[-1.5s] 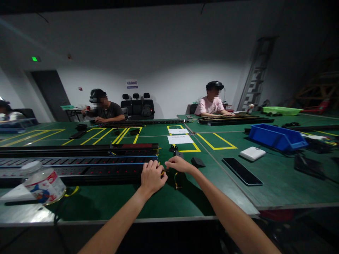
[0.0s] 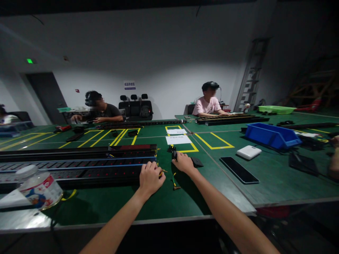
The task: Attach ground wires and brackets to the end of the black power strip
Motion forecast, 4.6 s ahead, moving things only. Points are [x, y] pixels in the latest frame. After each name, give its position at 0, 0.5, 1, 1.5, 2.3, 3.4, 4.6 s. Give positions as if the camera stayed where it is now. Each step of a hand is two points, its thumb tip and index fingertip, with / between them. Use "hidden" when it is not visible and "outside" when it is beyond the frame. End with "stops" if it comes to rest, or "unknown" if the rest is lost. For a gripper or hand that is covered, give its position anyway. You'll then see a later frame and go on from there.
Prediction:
black end bracket: [196, 160] [196, 160] [196, 160] [196, 160] [196, 160] [191, 154] [183, 157]
right hand: [174, 160]/[177, 154] [175, 160]/[176, 157] [175, 160]/[176, 157] [175, 160]/[176, 157] [175, 160]/[176, 157] [191, 151]/[192, 152] [182, 155]/[186, 157]

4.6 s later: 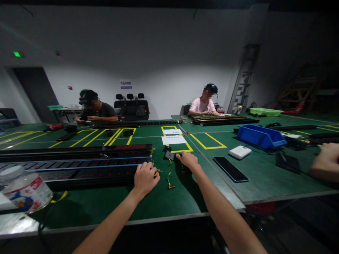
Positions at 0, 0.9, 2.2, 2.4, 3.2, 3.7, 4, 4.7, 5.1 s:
short yellow-green ground wire: [169, 181] [169, 181] [169, 181] [169, 181] [169, 162] stops
right hand: [177, 155]/[181, 157] [176, 154]/[181, 156] [177, 164]/[179, 163] [173, 164]/[172, 165] [166, 156]/[168, 158] [171, 147]/[170, 152] [167, 148]/[165, 151] [179, 157]/[184, 161] [180, 167]/[183, 165]

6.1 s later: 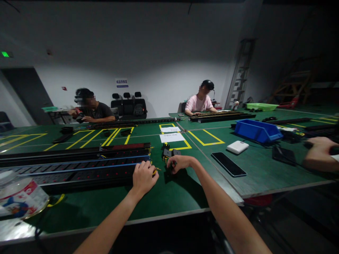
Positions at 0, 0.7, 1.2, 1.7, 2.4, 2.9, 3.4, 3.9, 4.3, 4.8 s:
black end bracket: [170, 169] [164, 169] [163, 169] [162, 169] [161, 170] stops
right hand: [174, 175]/[168, 169] [165, 175]/[164, 169] [164, 175]/[163, 169] [163, 174]/[162, 169] [163, 175]/[162, 168] [162, 172]/[162, 169] stops

